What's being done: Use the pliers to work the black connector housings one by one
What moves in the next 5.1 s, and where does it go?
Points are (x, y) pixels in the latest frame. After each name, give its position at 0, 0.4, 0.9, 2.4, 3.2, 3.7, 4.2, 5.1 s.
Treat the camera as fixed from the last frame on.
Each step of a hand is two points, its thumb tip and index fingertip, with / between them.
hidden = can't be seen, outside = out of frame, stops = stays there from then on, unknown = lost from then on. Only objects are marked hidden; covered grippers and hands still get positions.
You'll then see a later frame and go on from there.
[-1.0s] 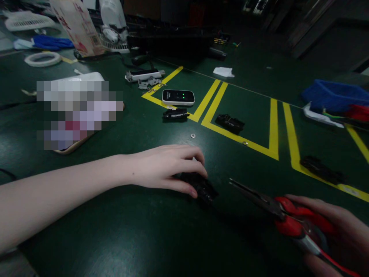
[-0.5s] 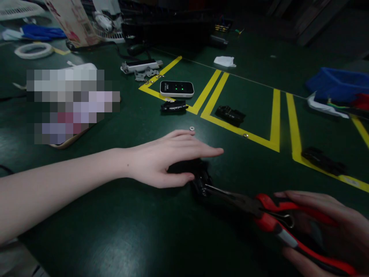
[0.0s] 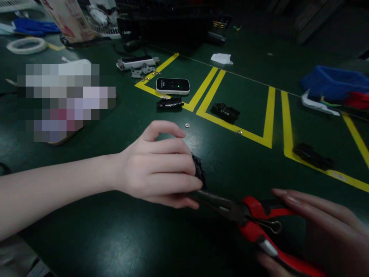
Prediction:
red-handled needle-nose pliers: hidden (244, 198) (258, 168) (236, 189) (234, 188) (233, 187) (236, 185) (232, 186)
black connector housing: (198, 172) (198, 175) (194, 174) (199, 200) (196, 200) (196, 198) (199, 193) (195, 199)
left hand: (192, 202)/(195, 185) (201, 200)/(200, 177) (201, 204)/(199, 138) (202, 235)/(206, 187) (197, 228)/(205, 187) (199, 230)/(208, 183) (200, 233)/(211, 178) (192, 219)/(209, 183)

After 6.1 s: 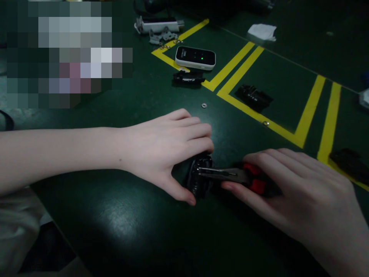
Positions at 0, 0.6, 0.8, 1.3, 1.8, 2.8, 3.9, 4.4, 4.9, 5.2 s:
red-handled needle-nose pliers: (251, 177) (249, 176) (249, 177) (250, 180) (255, 181) (266, 180) (271, 187) (267, 188) (262, 188) (260, 189)
black connector housing: (200, 175) (199, 176) (199, 176) (200, 175) (200, 174) (207, 176) (204, 187) (201, 185) stops
left hand: (195, 202)/(205, 156) (195, 197)/(204, 156) (195, 196)/(203, 155) (194, 195)/(204, 155) (193, 192)/(205, 155) (208, 202)/(217, 157) (197, 221)/(223, 170) (197, 217)/(221, 170) stops
right hand: (225, 183)/(246, 168) (223, 183)/(248, 174) (225, 185)/(251, 178) (227, 188)/(250, 178) (230, 188)/(255, 183) (239, 187)/(264, 174) (246, 196)/(252, 176) unknown

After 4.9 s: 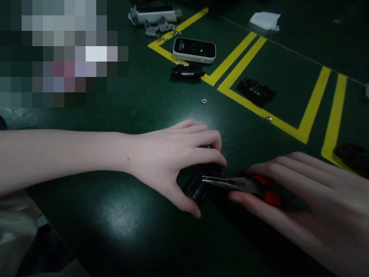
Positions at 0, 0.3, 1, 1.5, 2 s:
red-handled needle-nose pliers: (266, 187) (263, 188) (255, 183) (241, 190) (241, 181)
black connector housing: (201, 185) (201, 185) (205, 181) (205, 180) (206, 176)
left hand: (198, 215)/(222, 167) (199, 216)/(222, 167) (203, 215)/(219, 163) (202, 215)/(220, 162) (203, 208)/(220, 159)

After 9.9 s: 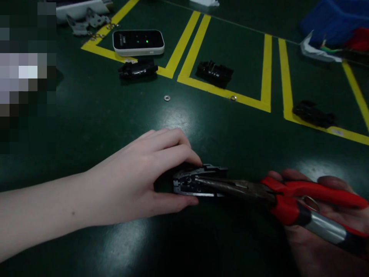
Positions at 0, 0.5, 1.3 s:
black connector housing: (197, 181) (199, 184) (189, 181)
right hand: (327, 216)/(320, 181) (364, 215)/(312, 181) (326, 221)/(324, 183)

